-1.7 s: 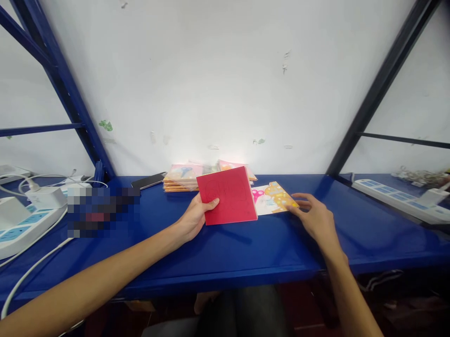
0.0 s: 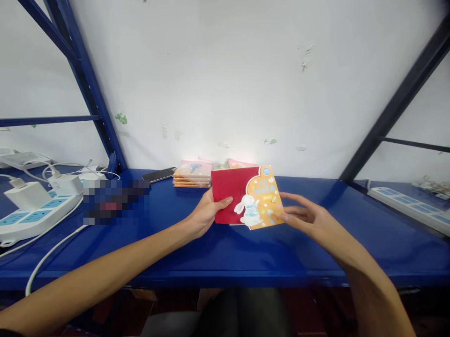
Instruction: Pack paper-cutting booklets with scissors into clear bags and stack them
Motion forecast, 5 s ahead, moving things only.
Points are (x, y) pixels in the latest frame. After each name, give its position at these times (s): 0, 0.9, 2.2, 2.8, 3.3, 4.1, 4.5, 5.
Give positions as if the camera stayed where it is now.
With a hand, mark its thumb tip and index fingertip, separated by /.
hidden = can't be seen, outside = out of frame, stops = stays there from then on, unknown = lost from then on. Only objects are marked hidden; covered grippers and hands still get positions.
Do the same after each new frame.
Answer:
red paper booklet: (232, 193) (243, 201) (169, 143) (174, 145) (207, 166) (219, 180) (221, 186) (219, 190)
yellow rabbit card sleeve: (260, 201) (264, 214) (187, 144) (192, 146) (223, 176) (234, 194) (235, 203) (232, 210)
clear plastic bag: hidden hidden (216, 171) (216, 173) (261, 233) (274, 244) (265, 247) (268, 239)
left hand: (237, 197)/(233, 184) (250, 215)/(245, 200) (183, 152)/(175, 145) (189, 154)/(182, 146) (214, 179)/(213, 167) (224, 193)/(222, 183) (224, 200)/(225, 191) (221, 203)/(224, 194)
right hand: (279, 212)/(277, 194) (264, 224)/(260, 222) (210, 176)/(210, 184) (209, 177)/(210, 183) (280, 204)/(287, 218) (294, 210)/(286, 219) (283, 204)/(281, 216) (284, 201)/(282, 210)

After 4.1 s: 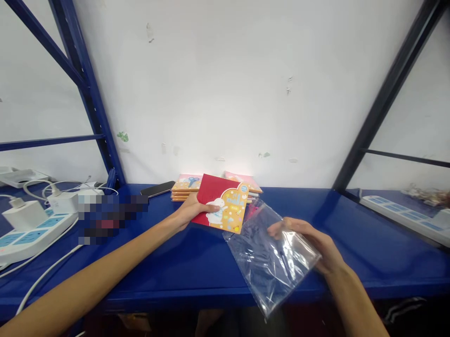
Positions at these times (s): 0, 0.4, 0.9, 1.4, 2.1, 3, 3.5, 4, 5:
red paper booklet: (217, 195) (219, 201) (216, 204) (215, 206) (219, 209) (228, 224) (250, 191) (251, 185) (229, 211)
yellow rabbit card sleeve: (231, 209) (232, 218) (229, 224) (229, 227) (231, 230) (235, 258) (249, 213) (245, 206) (218, 223)
clear plastic bag: (271, 257) (263, 262) (265, 253) (269, 254) (270, 262) (264, 292) (258, 243) (248, 229) (225, 215)
left hand: (221, 207)/(219, 197) (222, 214)/(222, 205) (219, 217)/(221, 208) (220, 219)/(222, 212) (220, 223)/(223, 215) (226, 243)/(231, 238) (210, 186)/(230, 202) (230, 210)/(234, 197) (212, 188)/(212, 189)
right hand: (288, 223)/(281, 232) (277, 217)/(277, 229) (278, 214)/(277, 223) (280, 214)/(277, 221) (273, 220)/(267, 220) (257, 247)/(257, 263) (269, 216)/(260, 213) (262, 211)/(255, 201) (252, 220)/(250, 213)

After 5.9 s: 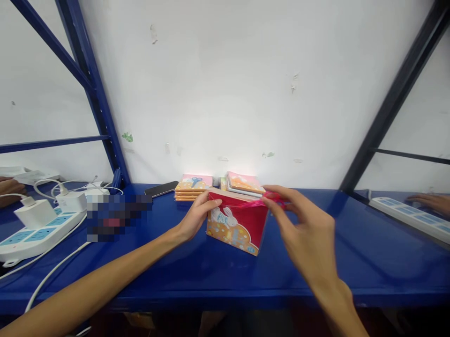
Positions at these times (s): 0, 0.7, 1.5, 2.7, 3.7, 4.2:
red paper booklet: (243, 217) (236, 219) (232, 220) (254, 252) stops
yellow rabbit card sleeve: (229, 232) (226, 234) (223, 235) (244, 271) stops
clear plastic bag: (238, 222) (232, 223) (228, 225) (249, 261) stops
pink scissors: (266, 199) (243, 200) (227, 229) (248, 260) stops
left hand: (223, 201)/(227, 195) (222, 200)/(225, 197) (220, 200)/(224, 197) (236, 231)/(238, 225) (232, 231)/(235, 225) (232, 230)/(234, 226)
right hand: (268, 202)/(263, 190) (241, 199)/(235, 190) (233, 198)/(230, 196) (266, 229)/(262, 232) (269, 231)/(261, 229) (266, 231)/(263, 234)

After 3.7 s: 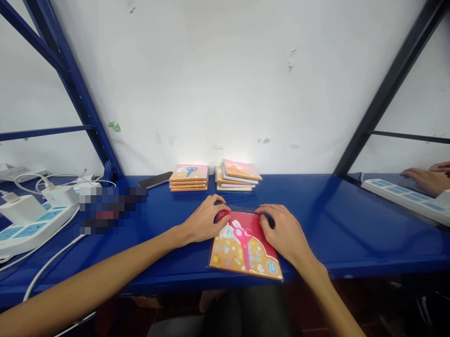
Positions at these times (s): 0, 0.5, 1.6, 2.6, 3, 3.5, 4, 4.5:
left hand: (228, 217)/(231, 212) (228, 217)/(230, 213) (226, 216)/(228, 218) (224, 212)/(229, 216) (222, 212)/(230, 212) (220, 218)/(230, 220) (236, 226)/(245, 223) (234, 224)/(240, 226)
right hand: (264, 215)/(257, 214) (261, 216)/(258, 219) (261, 216)/(260, 221) (265, 218)/(258, 218) (266, 220)/(259, 219) (274, 221)/(263, 225) (271, 225)/(252, 222) (276, 226)/(257, 223)

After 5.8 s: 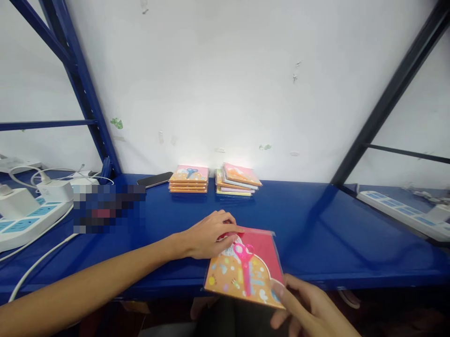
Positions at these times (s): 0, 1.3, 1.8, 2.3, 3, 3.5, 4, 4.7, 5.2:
red paper booklet: (252, 255) (239, 171) stops
yellow rabbit card sleeve: (239, 275) (234, 173) stops
clear plastic bag: (244, 265) (239, 171) stops
pink scissors: (245, 263) (236, 170) hidden hidden hidden hidden hidden hidden hidden
pink paper booklet: (190, 174) (190, 173) (195, 180) (193, 191) (205, 199) (236, 216) (225, 207) (225, 208) (234, 212)
yellow rabbit card sleeve: hidden (192, 178) (208, 188) (212, 203) (215, 205) (250, 223) (239, 213) (241, 211) (253, 208)
clear plastic bag: hidden (190, 173) (197, 181) (197, 192) (207, 200) (239, 219) (265, 218) (300, 204) (300, 204)
blue scissors: (190, 172) (190, 172) (194, 180) (199, 190) (205, 203) (233, 232) (226, 223) (248, 250) (248, 250)
left hand: (236, 238)/(245, 233) (190, 188)/(201, 179) (201, 195)/(209, 191) (208, 199)/(213, 199) (193, 191)/(192, 194) (225, 208)/(209, 214) (219, 199)/(214, 206) (218, 197)/(211, 204) (223, 203)/(215, 210)
right hand: (268, 274)/(264, 285) (260, 177)/(258, 172) (224, 193)/(221, 209) (217, 200)/(219, 207) (223, 194)/(224, 190) (259, 210)/(258, 202) (280, 208)/(275, 202) (278, 204)/(274, 224) (260, 206)/(269, 228)

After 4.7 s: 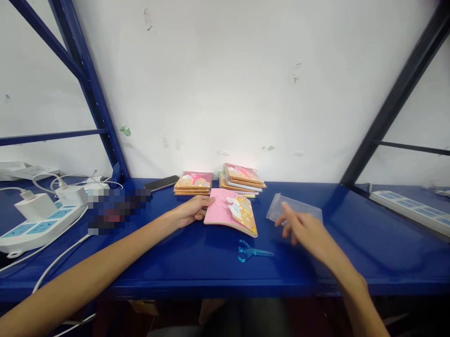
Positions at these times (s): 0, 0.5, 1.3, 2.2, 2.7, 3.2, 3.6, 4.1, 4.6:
pink paper booklet: (227, 210) (236, 213) (225, 211) stops
yellow rabbit card sleeve: (243, 213) (253, 209) (282, 222) (285, 213) stops
blue scissors: (252, 252) (252, 252) (252, 252) (252, 252) (261, 227) (260, 227) (260, 227) (260, 227) hidden
bagged magenta booklet set: (195, 180) (195, 180) (195, 180) (195, 180) (195, 180) (195, 180) (196, 182) (202, 171) (225, 206)
left hand: (221, 199)/(215, 206) (226, 204)/(219, 212) (217, 203)/(214, 210) (214, 204)/(215, 197) (214, 200)/(217, 199) (199, 196)/(204, 180) (191, 191)/(200, 185) (191, 179)/(194, 179) (212, 203)/(211, 210)
right hand: (282, 205)/(278, 225) (263, 208)/(272, 230) (303, 213)/(299, 222) (260, 255)/(267, 258) (268, 227)/(266, 234) (281, 215)/(279, 223) (267, 212)/(266, 224) (259, 212)/(258, 219) (253, 211)/(250, 210)

